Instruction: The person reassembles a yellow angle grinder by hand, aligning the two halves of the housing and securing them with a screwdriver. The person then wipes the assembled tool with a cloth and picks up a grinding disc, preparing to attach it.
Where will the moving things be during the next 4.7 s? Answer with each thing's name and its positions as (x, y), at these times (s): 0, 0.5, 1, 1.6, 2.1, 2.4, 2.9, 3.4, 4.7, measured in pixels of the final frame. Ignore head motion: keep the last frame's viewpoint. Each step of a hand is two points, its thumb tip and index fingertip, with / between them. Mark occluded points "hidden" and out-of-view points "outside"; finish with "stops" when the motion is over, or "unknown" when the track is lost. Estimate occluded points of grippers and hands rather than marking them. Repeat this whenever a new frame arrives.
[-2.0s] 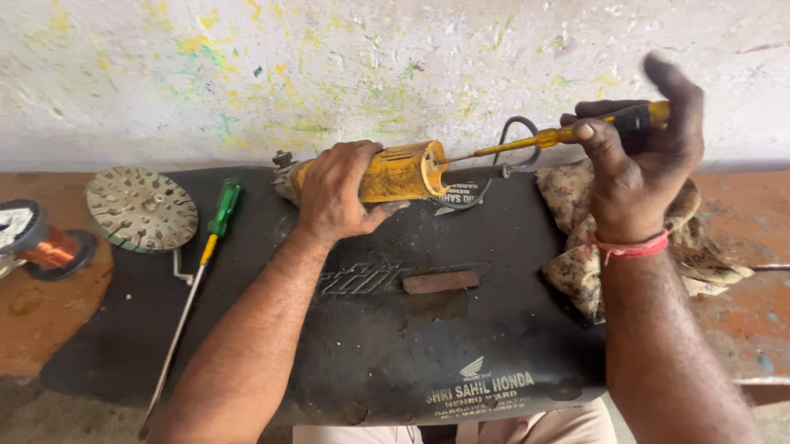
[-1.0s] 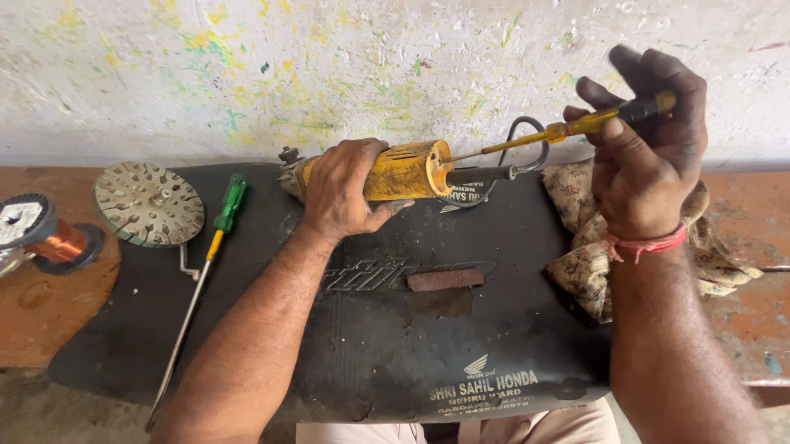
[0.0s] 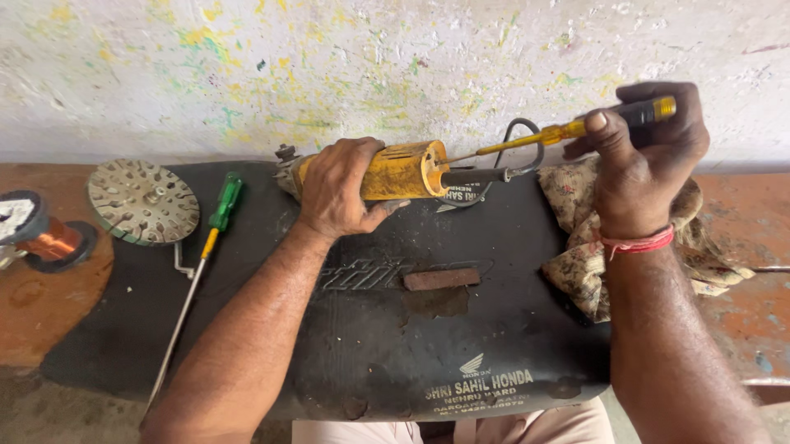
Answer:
right hand: (596, 112)/(626, 95) (604, 119)/(652, 67) (591, 121)/(644, 85) (583, 129)/(660, 74) (606, 117)/(651, 83) (599, 120)/(644, 99) (620, 131)/(654, 75) (615, 119)/(650, 97) (600, 130)/(645, 82)

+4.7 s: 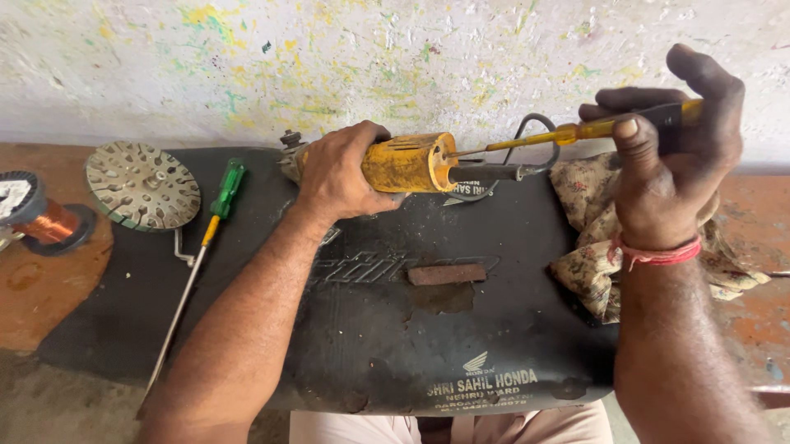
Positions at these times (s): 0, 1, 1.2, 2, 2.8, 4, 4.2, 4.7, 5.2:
right hand: (620, 122)/(670, 71) (656, 120)/(689, 52) (636, 112)/(689, 54) (644, 111)/(686, 60) (639, 112)/(680, 66) (609, 120)/(665, 77) (609, 128)/(689, 57) (626, 115)/(657, 97) (663, 123)/(688, 55)

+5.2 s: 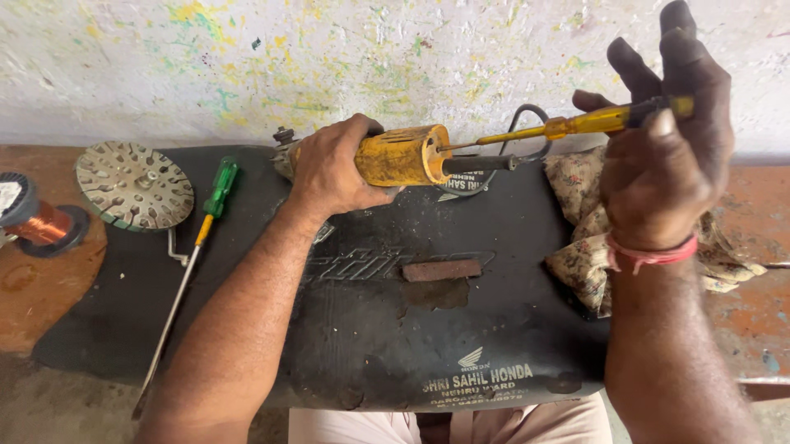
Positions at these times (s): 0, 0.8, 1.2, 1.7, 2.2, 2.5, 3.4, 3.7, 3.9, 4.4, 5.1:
right hand: (653, 113)/(678, 46) (616, 102)/(642, 94) (626, 110)/(661, 54) (625, 120)/(658, 100) (608, 117)/(648, 104) (612, 110)/(650, 76) (617, 121)/(651, 111) (612, 112)/(650, 99) (612, 104)/(654, 73) (643, 108)/(650, 96) (621, 112)/(648, 97)

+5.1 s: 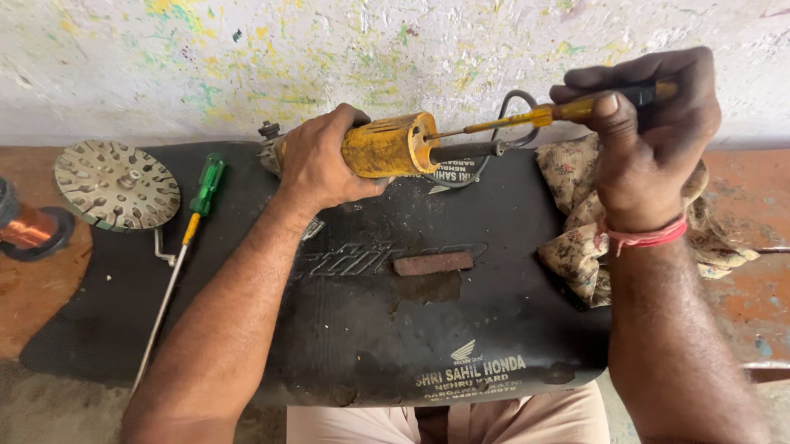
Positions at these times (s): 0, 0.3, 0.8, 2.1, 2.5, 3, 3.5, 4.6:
yellow screwdriver with black band: (553, 112) (548, 111) (553, 113) (552, 111) (552, 117) (551, 109) (550, 111) (579, 109)
left hand: (388, 173)/(367, 126) (386, 173)/(364, 125) (387, 172)/(366, 126) (384, 171)/(362, 122) (390, 171)/(367, 123) (389, 171)/(366, 123) (388, 172)/(365, 126) (404, 182)/(375, 129)
right hand: (604, 92)/(631, 77) (591, 77)/(623, 58) (601, 93)/(637, 59) (617, 102)/(639, 60) (591, 99)/(628, 68) (604, 96)/(641, 54) (592, 100)/(629, 77) (625, 74)/(645, 70)

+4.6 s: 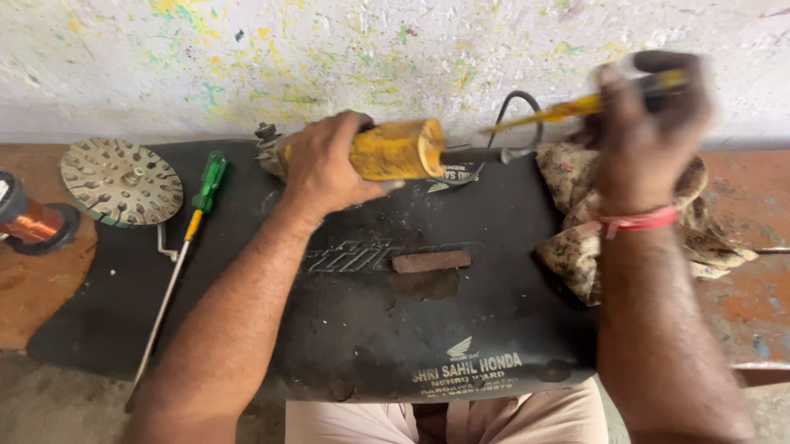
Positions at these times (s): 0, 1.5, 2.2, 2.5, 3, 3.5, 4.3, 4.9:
yellow angle grinder: (358, 152) (381, 187) (363, 183) (363, 183) (363, 183) (373, 181) stops
yellow screwdriver with black band: (570, 107) (554, 169) stops
small black plastic cover: (311, 226) (311, 226) (311, 226) (311, 221) (303, 130) (400, 162) (431, 167) (409, 168)
left hand: (400, 181)/(371, 130) (381, 225)/(384, 156) (317, 164)/(297, 166) (320, 238)/(309, 207) (333, 147)/(326, 123) (407, 168)/(400, 161) (423, 170)/(415, 156) (405, 183)/(405, 159)
right hand: (614, 72)/(634, 68) (438, 224)/(439, 166) (450, 165)/(464, 115) (455, 160)/(463, 120) (456, 160)/(459, 126) (447, 187)/(447, 160) (434, 183)/(436, 163) (444, 165)/(452, 132)

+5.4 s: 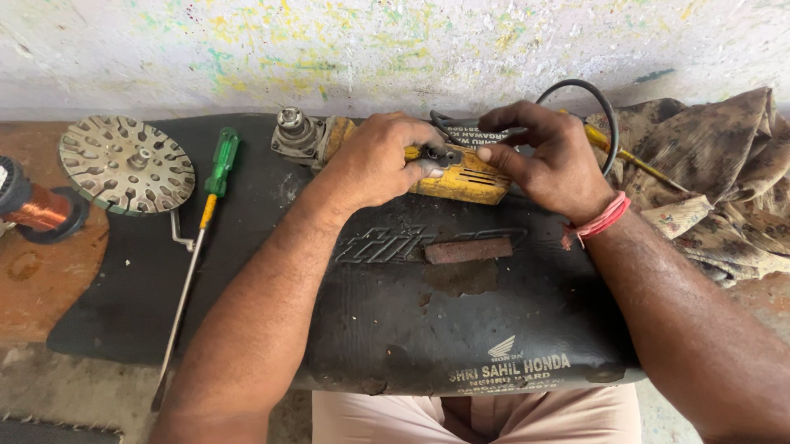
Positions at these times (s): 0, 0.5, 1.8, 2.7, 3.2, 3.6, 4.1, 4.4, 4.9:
yellow angle grinder: (395, 163) (400, 161) (406, 154) (392, 176) (391, 181) (391, 184) (392, 185) (389, 184) (394, 174)
small black plastic cover: (442, 155) (442, 155) (442, 147) (439, 193) (439, 193) (439, 193) (433, 199) (432, 190) (432, 190)
left hand: (437, 174)/(440, 147) (427, 180)/(440, 133) (424, 184)/(426, 149) (430, 199)/(425, 155) (433, 210)/(425, 157) (433, 216)/(420, 147) (438, 227)/(400, 171) (416, 238)/(403, 164) (398, 206)/(397, 145)
right hand: (481, 153)/(485, 127) (465, 180)/(466, 141) (465, 198)/(460, 150) (610, 135)/(617, 120) (600, 135)/(618, 119) (463, 201)/(468, 155) (453, 219)/(453, 167) (471, 237)/(454, 160) (468, 214)/(467, 147)

